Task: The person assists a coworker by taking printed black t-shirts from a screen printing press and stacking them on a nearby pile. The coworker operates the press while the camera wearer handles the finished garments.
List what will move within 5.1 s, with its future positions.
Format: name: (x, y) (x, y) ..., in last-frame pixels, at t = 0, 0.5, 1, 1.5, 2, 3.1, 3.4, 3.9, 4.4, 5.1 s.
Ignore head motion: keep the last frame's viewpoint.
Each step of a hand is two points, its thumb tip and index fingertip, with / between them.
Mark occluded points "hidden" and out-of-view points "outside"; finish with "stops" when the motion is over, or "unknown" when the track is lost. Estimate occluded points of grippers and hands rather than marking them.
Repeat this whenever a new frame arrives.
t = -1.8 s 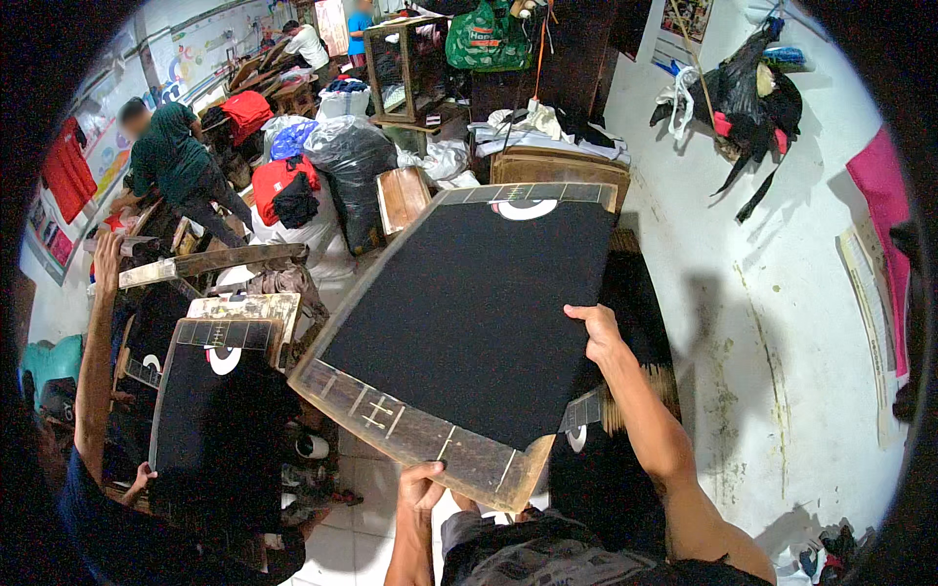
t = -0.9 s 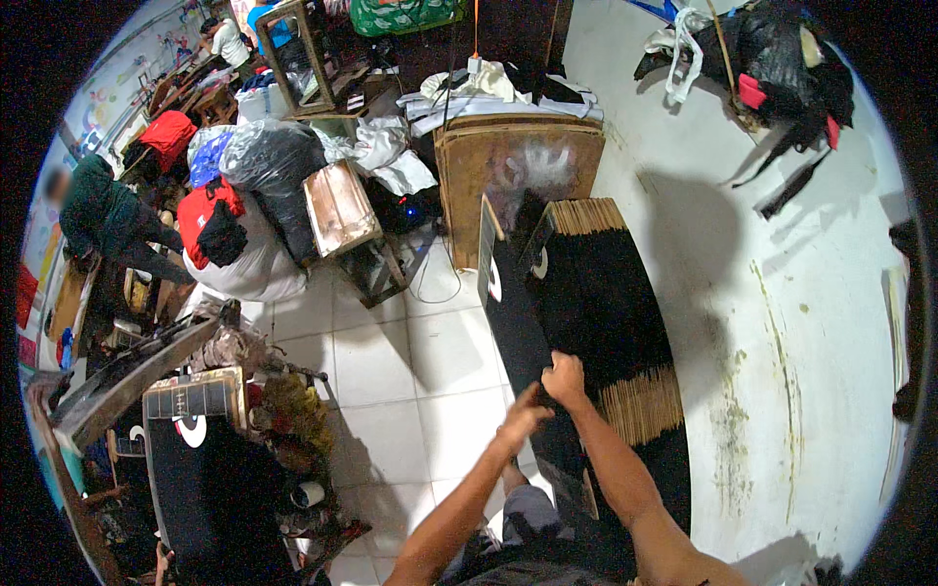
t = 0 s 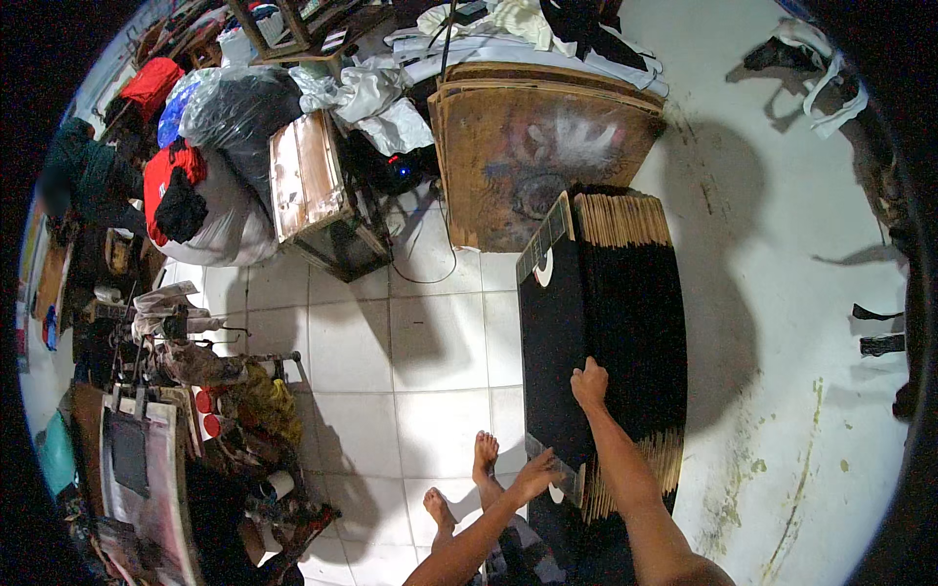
black t-shirt on printing board: (554, 359) (549, 344) (551, 337) (548, 329) stops
black t-shirt on printing board: (213, 520) (213, 520) (213, 520) (213, 520) (213, 520) (213, 520) (213, 520) (213, 520) (213, 520) (205, 503)
left hand: (562, 477)/(551, 450) (525, 496)/(517, 474) (492, 501)/(486, 483) (414, 524)/(413, 505) (361, 567)/(364, 565) outside outside outside (245, 551)/(229, 550) outside
right hand: (577, 374)/(584, 371) (574, 373)/(583, 366) (567, 409)/(589, 396) (511, 533)/(521, 529) (514, 544)/(521, 541) (522, 512)/(525, 515) (463, 546)/(462, 544) (508, 539)/(513, 537) (532, 545)/(534, 543) (270, 555)/(271, 548)

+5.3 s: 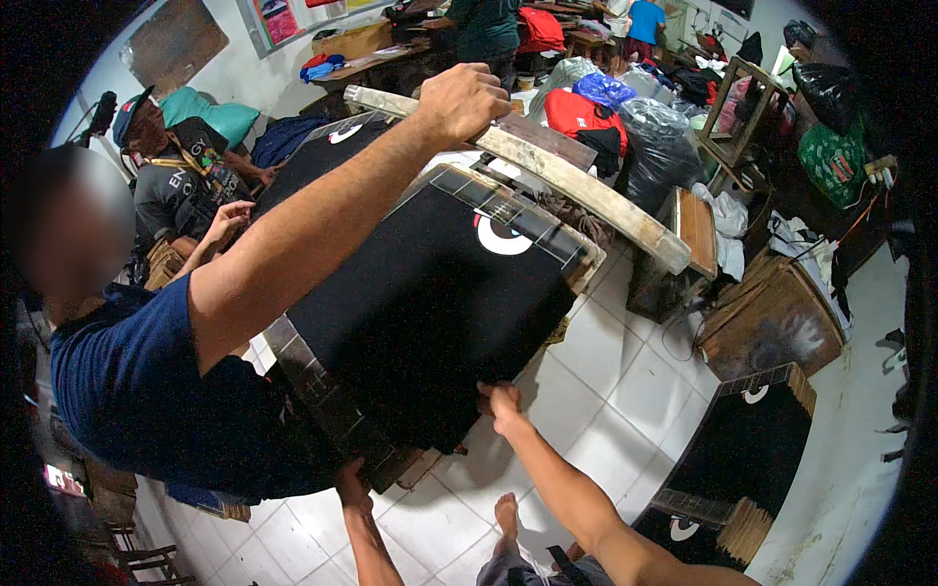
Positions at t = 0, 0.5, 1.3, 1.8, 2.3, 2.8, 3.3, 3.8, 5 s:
black t-shirt on printing board: (422, 315) (496, 392) (741, 579) (711, 573) outside outside outside outside outside
left hand: (361, 461)/(354, 452) (391, 514)/(384, 484) outside/(537, 555) (660, 579)/(668, 547) outside/(652, 571) outside/(603, 569) outside/(551, 576) (547, 565)/(553, 551) (540, 555)/(544, 545)
right hand: (484, 381)/(485, 382) (578, 422)/(569, 404) (712, 569)/(717, 562) outside outside outside outside outside (654, 569)/(656, 569)

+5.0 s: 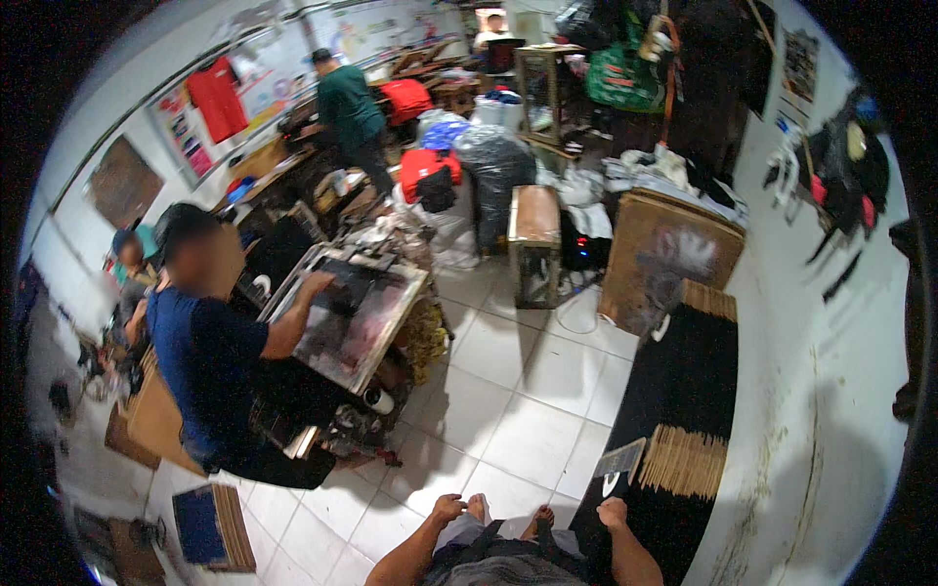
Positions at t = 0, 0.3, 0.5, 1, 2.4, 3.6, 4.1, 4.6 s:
left hand: (462, 512)/(467, 504) (450, 540)/(448, 543) (451, 542)/(450, 544) (443, 526)/(446, 521) (448, 528)/(448, 530) (445, 534)/(448, 532) (442, 525)/(444, 527) (316, 478)/(315, 474)
right hand: (598, 509)/(602, 510) (587, 508)/(589, 510) (579, 521)/(582, 522) (575, 497)/(576, 500) (579, 499)/(580, 500) (574, 494)/(575, 494) (576, 490)/(576, 492) (552, 492)/(554, 493)

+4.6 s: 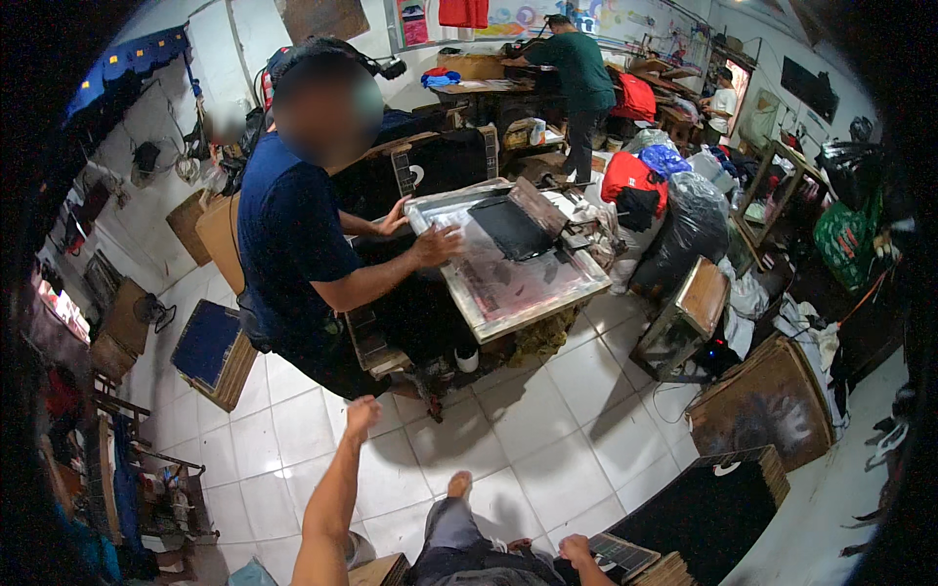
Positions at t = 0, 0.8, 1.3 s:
black t-shirt on printing board: (418, 315) (444, 261) (552, 389)
left hand: (374, 404)/(374, 398) (362, 326)/(370, 324) (453, 481)/(456, 440)
right hand: (559, 546)/(560, 548) (474, 300)/(471, 300) (624, 464)/(623, 443)

